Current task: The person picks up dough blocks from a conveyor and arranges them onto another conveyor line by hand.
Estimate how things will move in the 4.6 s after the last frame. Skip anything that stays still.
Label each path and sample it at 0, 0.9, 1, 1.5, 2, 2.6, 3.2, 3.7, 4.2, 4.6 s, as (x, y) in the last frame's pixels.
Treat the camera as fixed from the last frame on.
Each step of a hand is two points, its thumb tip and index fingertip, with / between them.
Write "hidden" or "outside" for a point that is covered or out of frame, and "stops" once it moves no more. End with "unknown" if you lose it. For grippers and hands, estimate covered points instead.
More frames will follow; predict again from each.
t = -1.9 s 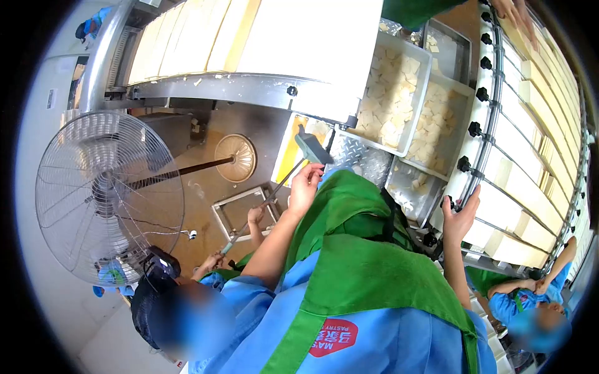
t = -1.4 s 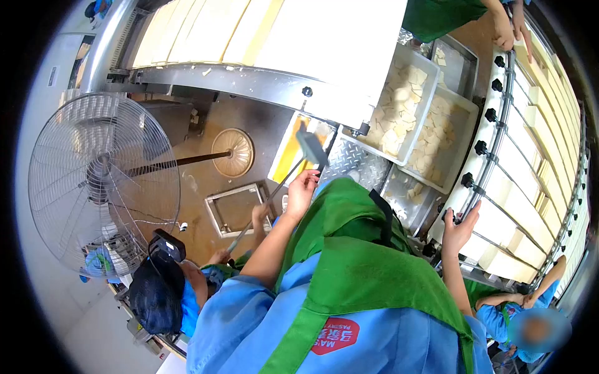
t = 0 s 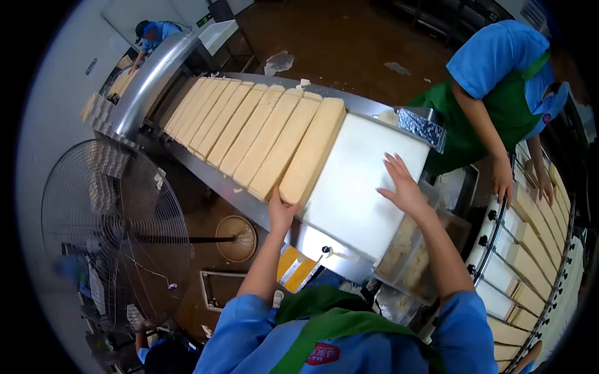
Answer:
long sliced dough block: (314, 151) (360, 164) (382, 180) (444, 233) (489, 298) (502, 307) (508, 315) stops
left hand: (300, 205)/(281, 188) (312, 218)/(303, 185) (321, 227)/(319, 191) (376, 236)/(386, 198) (477, 291)/(491, 277) (484, 302)/(500, 289) (461, 269)/(470, 251) (391, 274)/(395, 272) (364, 260)/(363, 257) (375, 262)/(373, 260)
right hand: (382, 190)/(387, 162) (379, 144)/(392, 131) (405, 163)/(422, 149) (449, 251)/(475, 227) (505, 300)/(505, 305) (518, 314)/(518, 319) (486, 311)/(498, 316) unknown

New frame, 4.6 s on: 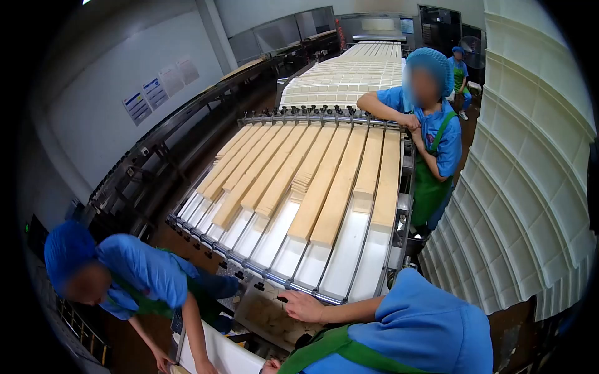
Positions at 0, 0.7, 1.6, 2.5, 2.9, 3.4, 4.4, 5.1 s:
long sliced dough block: hidden hidden outside outside outside outside (261, 319) (345, 249)
left hand: (276, 356)/(275, 357) (275, 355)/(275, 356) (260, 370)/(262, 370) outside outside outside (273, 361)/(239, 352) (327, 297)/(308, 280)
right hand: (289, 312)/(293, 309) (286, 317)/(292, 313) (274, 327)/(276, 322) (181, 372)/(167, 365) (179, 354)/(177, 350) (212, 350)/(191, 344) (308, 289)/(290, 266) (346, 209)/(358, 204)

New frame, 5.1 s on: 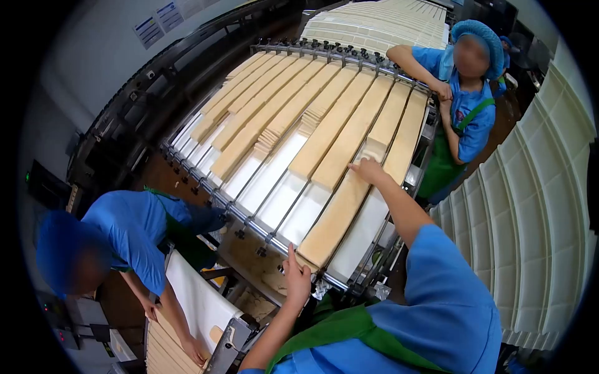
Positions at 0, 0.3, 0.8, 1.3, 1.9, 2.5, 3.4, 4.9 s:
long sliced dough block: (335, 220) (347, 194) (353, 187) (364, 167) stops
long sliced dough block: hidden hidden hidden (171, 343) (166, 344) (163, 338) (180, 287) (287, 140)
small dough end slice: hidden (320, 241) (281, 256) hidden hidden hidden hidden hidden
left hand: (304, 268)/(289, 245) (318, 246)/(304, 223) (278, 263)/(267, 246) (238, 331)/(231, 328) (207, 357)/(200, 365) (201, 350)/(189, 357) (197, 320)/(174, 311) (262, 187)/(251, 172)
right hand: (348, 167)/(363, 164) (362, 152)/(373, 147) (340, 191)/(357, 166) (281, 283)/(268, 263) (198, 315)/(185, 305) (161, 317)/(153, 311) (203, 276)/(187, 251) (307, 116)/(319, 104)

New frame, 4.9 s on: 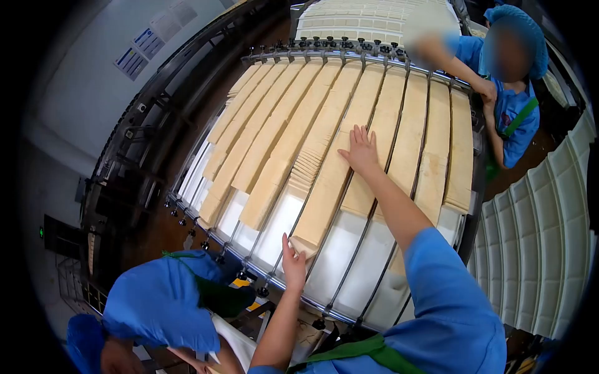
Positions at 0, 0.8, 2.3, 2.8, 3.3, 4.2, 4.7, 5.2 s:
long sliced dough block: (325, 192) (332, 180) stops
long sliced dough block: hidden hidden outside outside (312, 362) (433, 267) (437, 246) (448, 253)
small dough end slice: (303, 248) (272, 327) hidden hidden hidden hidden hidden hidden
small dough end slice: hidden hidden hidden hidden hidden (412, 328) (379, 348) hidden
left hand: (304, 254)/(286, 236) (269, 341)/(254, 332) outside outside outside (411, 333)/(394, 315) (376, 357)/(367, 340) (316, 363)/(315, 356)
right hand: (340, 149)/(352, 129) (292, 326)/(288, 307) outside/(203, 369) (248, 368)/(230, 349) (340, 355)/(327, 333) (457, 215)/(464, 196) (438, 258)/(455, 232) (413, 317)/(424, 292)

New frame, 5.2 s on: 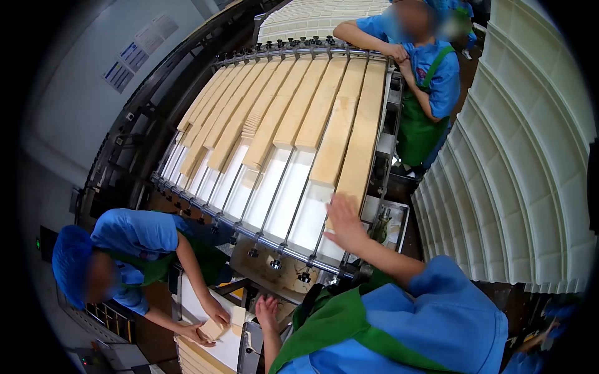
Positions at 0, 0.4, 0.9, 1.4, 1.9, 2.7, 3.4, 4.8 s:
long sliced dough block: hidden hidden hidden (200, 348) (200, 348) (200, 348) (204, 332) (269, 177)
left hand: (259, 301)/(260, 297) (258, 327)/(260, 330) (258, 324)/(256, 328) (259, 329)/(260, 331) (259, 330)/(259, 331) (236, 364)/outside (231, 359)/(216, 360) (244, 237)/(232, 223)
right hand: (326, 236)/(328, 207) (291, 274)/(290, 263) (288, 274)/(294, 265) (285, 275)/(291, 263) (284, 276)/(292, 266) (200, 324)/(188, 319) (186, 313)/(179, 303) (246, 224)/(247, 199)

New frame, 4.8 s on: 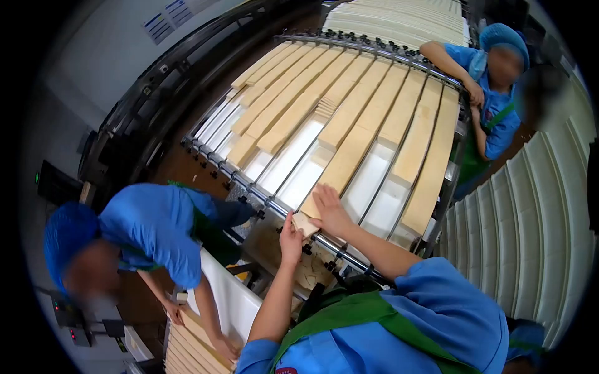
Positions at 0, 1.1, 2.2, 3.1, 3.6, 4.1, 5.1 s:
long sliced dough block: hidden (191, 346) (214, 327) (321, 244) (370, 178) (362, 177) hidden
small dough end slice: hidden hidden hidden hidden (336, 230) (259, 282) hidden
left hand: (300, 231)/(288, 213) (223, 357)/(217, 365) (235, 352)/(215, 348) (288, 292)/(277, 275) (331, 240)/(324, 220) (252, 302)/(242, 297) (223, 361)/(212, 368)
right hand: (309, 218)/(316, 191) (217, 318)/(205, 312) (216, 287)/(203, 273) (348, 212)/(353, 177) (367, 176)/(378, 155) (359, 188)/(358, 187) (180, 326)/(167, 319)

